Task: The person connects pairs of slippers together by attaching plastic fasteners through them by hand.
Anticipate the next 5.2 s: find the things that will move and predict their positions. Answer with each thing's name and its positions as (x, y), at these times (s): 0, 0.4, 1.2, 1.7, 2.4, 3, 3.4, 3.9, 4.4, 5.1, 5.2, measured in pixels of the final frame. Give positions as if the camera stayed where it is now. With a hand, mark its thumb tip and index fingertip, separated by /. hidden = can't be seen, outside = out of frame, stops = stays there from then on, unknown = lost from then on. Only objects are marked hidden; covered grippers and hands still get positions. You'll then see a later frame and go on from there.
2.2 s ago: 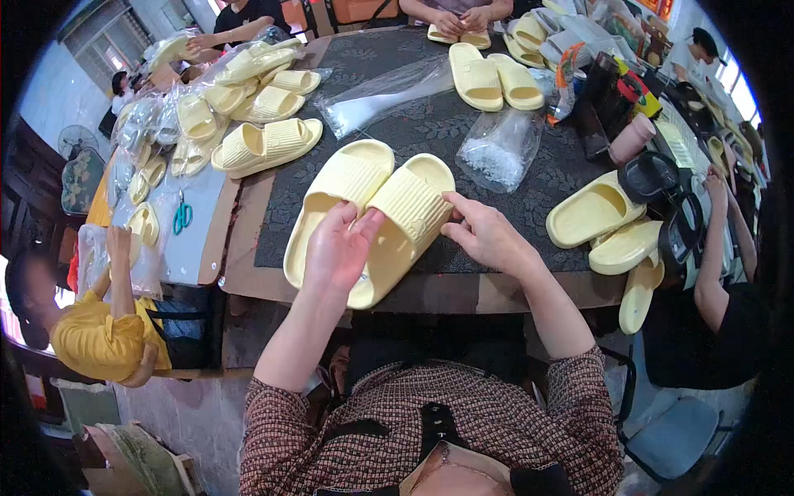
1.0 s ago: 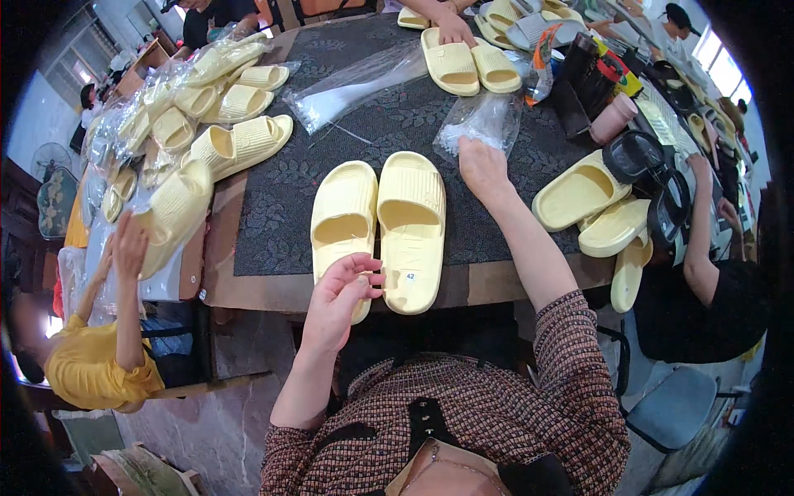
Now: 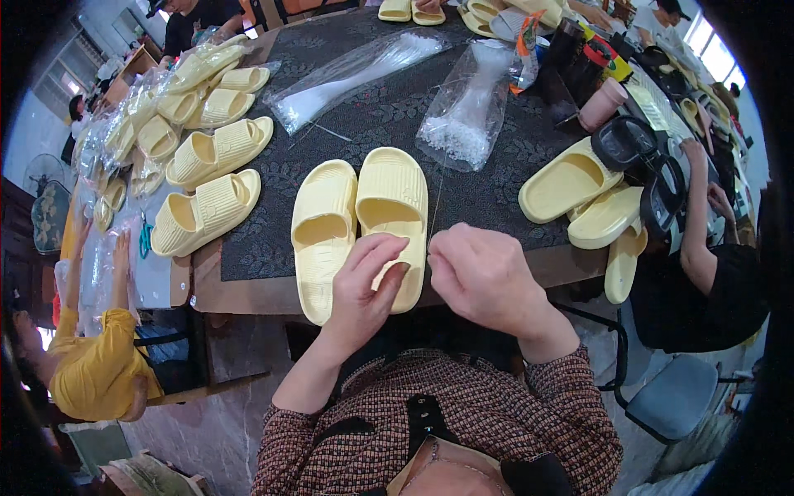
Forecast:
thin clear plastic fastener: (435, 213) (425, 242) (387, 283) (358, 352) (358, 298) (371, 265) (393, 241) (389, 245) (380, 229) (354, 164) (350, 155)
left hand: (401, 264)/(404, 241) (411, 268)/(412, 254) (291, 286)/(297, 282) (306, 283)/(307, 275) (328, 245)/(330, 238) (369, 259)/(333, 225) (376, 250)/(342, 223) stops
right hand: (443, 258)/(445, 254) (420, 312)/(421, 306) (422, 242)/(421, 228) (394, 349)/(395, 340) (388, 299)/(394, 294) (394, 248)/(390, 234) (431, 187)/(423, 176) (410, 162)/(410, 157) (390, 140)/(385, 129) (345, 154)/(341, 154) (349, 141)/(346, 139)

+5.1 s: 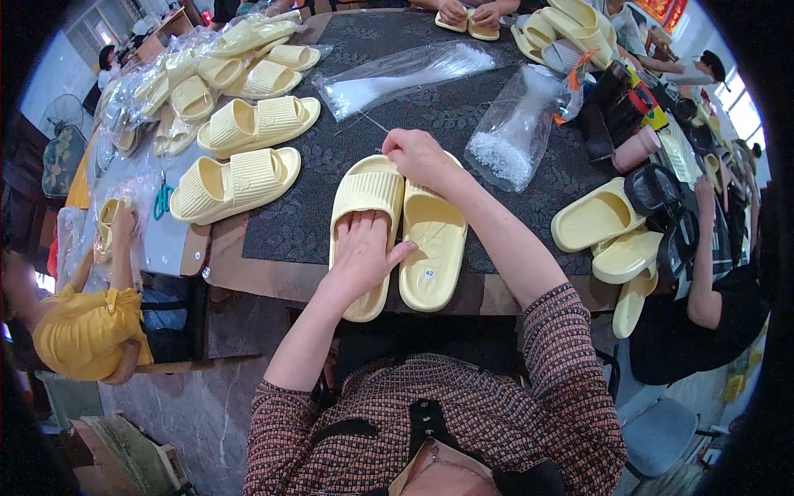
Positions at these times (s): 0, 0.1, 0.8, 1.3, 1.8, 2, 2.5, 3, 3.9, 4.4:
pale yellow slipper: (366, 217) (367, 220) (377, 244) stops
thin clear plastic fastener: (400, 163) (398, 154) (419, 146) (424, 156) (420, 158) (417, 159) (418, 159) (420, 161) stops
right hand: (393, 152)/(387, 151) (399, 140)/(395, 137) (428, 140)/(425, 135) (434, 161)/(431, 157) (429, 167)/(429, 162) (427, 168)/(425, 163) (428, 169)/(425, 164) (428, 169)/(424, 166) (430, 169)/(428, 166) (432, 168)/(432, 168)

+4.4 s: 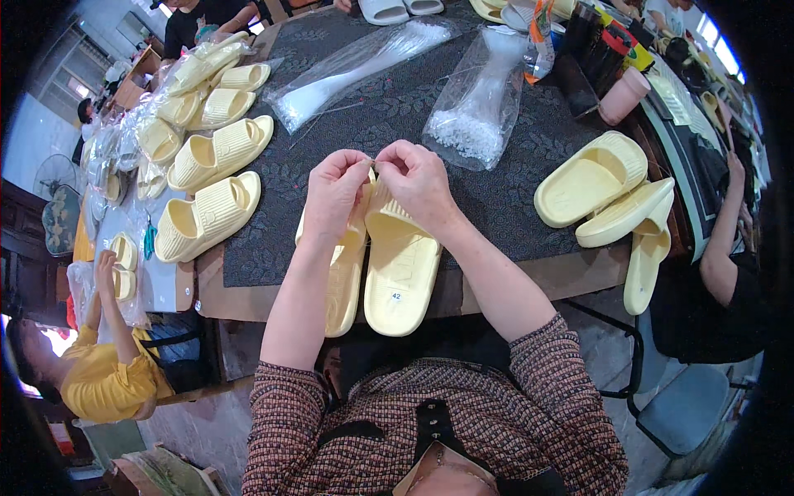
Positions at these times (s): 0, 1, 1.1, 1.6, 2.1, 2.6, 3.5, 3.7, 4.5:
pale yellow slipper: (347, 255) (347, 255) (347, 255) (308, 220) (308, 229) (308, 229) (313, 229) (329, 229) (332, 228)
pale yellow slipper: (402, 253) (402, 253) (402, 253) (403, 252) (404, 250) (405, 249) (409, 239) (409, 239) (416, 219)
left hand: (367, 161)/(370, 161) (370, 153)/(376, 149) (365, 151)/(371, 149) (228, 113)/(238, 108) (120, 135)/(126, 120) (84, 203)/(83, 187) (78, 215)/(81, 195) (60, 231)/(63, 214) (297, 171)/(304, 174)
right hand: (383, 164)/(384, 163) (377, 179)/(367, 149) (373, 185)/(366, 154) (371, 185)/(368, 145) (373, 184)/(372, 148) (371, 184)/(366, 157) (328, 198)/(322, 187) (345, 198)/(338, 184) (385, 243)/(381, 227)

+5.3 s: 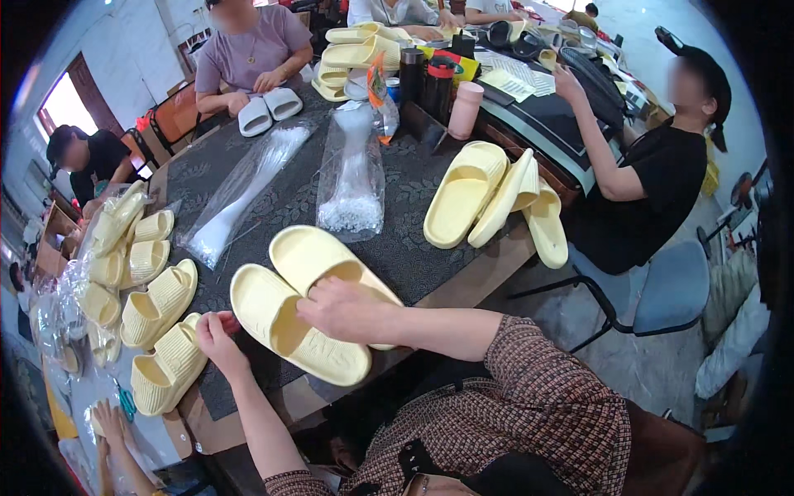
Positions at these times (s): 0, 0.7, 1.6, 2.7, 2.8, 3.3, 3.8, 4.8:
pale yellow slipper: (293, 325) (513, 109) (489, 127) stops
pale yellow slipper: (330, 270) (560, 129) (541, 146) stops
pale yellow slipper: hidden (135, 457) (135, 457) (166, 381) (168, 381) (207, 372) (195, 382) (281, 331)
pale yellow slipper: hidden (111, 409) (111, 409) (201, 358) (204, 357) (279, 348) (354, 289) (349, 318)
thin clear plastic fastener: hidden hidden hidden (340, 318) (329, 319) (286, 302) (291, 305) (303, 313)
left hand: (215, 313)/(221, 312) (216, 313)/(221, 311) (249, 305)/(254, 304) (162, 380)/(142, 385) (167, 381)/(148, 385) (211, 376)/(170, 371) (172, 395)/(137, 383) (304, 330)/(294, 316)
right hand: (312, 316)/(313, 311) (534, 100)/(536, 106) (396, 214)/(379, 194) (363, 317)/(358, 325) (351, 311)/(347, 321) (316, 329)/(311, 328) (409, 249)/(405, 250) (314, 320)/(316, 313)

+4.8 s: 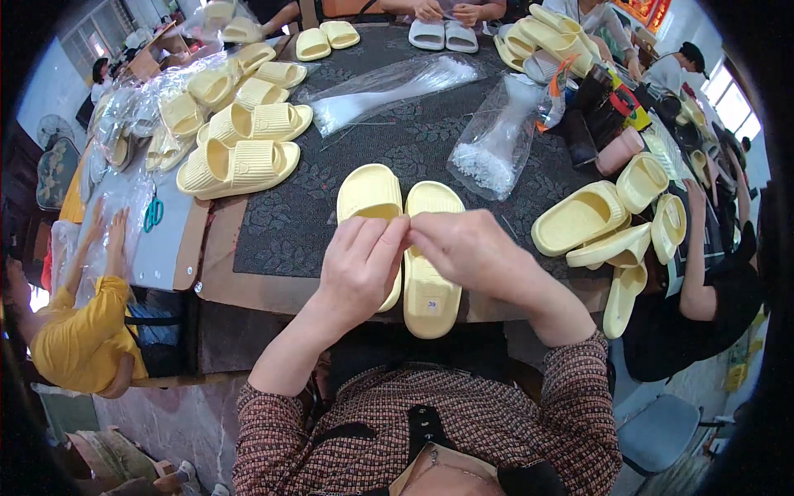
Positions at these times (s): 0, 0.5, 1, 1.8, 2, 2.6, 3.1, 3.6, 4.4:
thin clear plastic fastener: (408, 226) (408, 250) (430, 305) (394, 332) (393, 301) (402, 277) (403, 272) (406, 261) hidden
left hand: (396, 241)/(401, 223) (348, 264)/(351, 257) (354, 284)/(357, 273) (366, 276)/(371, 265) (368, 246)/(374, 234) (379, 235)/(384, 222) (381, 233)/(385, 226) (383, 232)/(387, 220) (381, 226)/(385, 217)
right hand: (414, 238)/(417, 233) (480, 256)/(471, 243) (508, 276)/(502, 263) (445, 315)/(437, 302) (441, 285)/(435, 274) (450, 281)/(443, 257) (475, 210)/(473, 206) (451, 189)/(454, 191) (378, 173)/(375, 173)

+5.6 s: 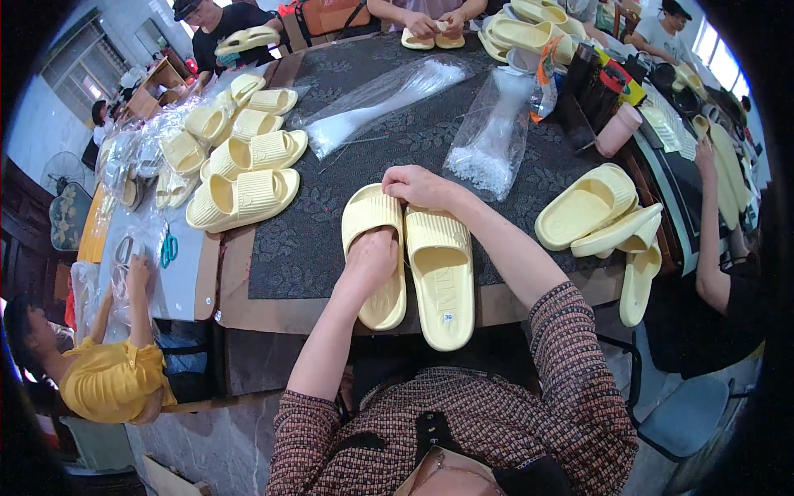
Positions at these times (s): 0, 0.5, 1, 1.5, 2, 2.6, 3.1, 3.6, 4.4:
pale yellow slipper: (373, 244) (373, 240) (375, 238) (374, 236) (374, 235) (375, 240) (385, 257) stops
thin clear plastic fastener: hidden hidden hidden hidden hidden hidden (407, 174) (434, 180) (434, 180)
left hand: (391, 240)/(388, 238) (391, 233)/(388, 231) (391, 234)/(389, 231) (391, 240)/(391, 231) (390, 226)/(392, 224) (389, 243)/(388, 234) (395, 181)/(398, 167) (435, 181)/(430, 182) (425, 180)/(428, 182)
right hand: (386, 191)/(383, 191) (387, 185)/(385, 185) (392, 184)/(389, 183) (392, 183)/(390, 183) (392, 184)/(390, 184) (405, 179)/(404, 177) (420, 176)/(416, 171) (443, 178)/(437, 178) (441, 187)/(441, 182)

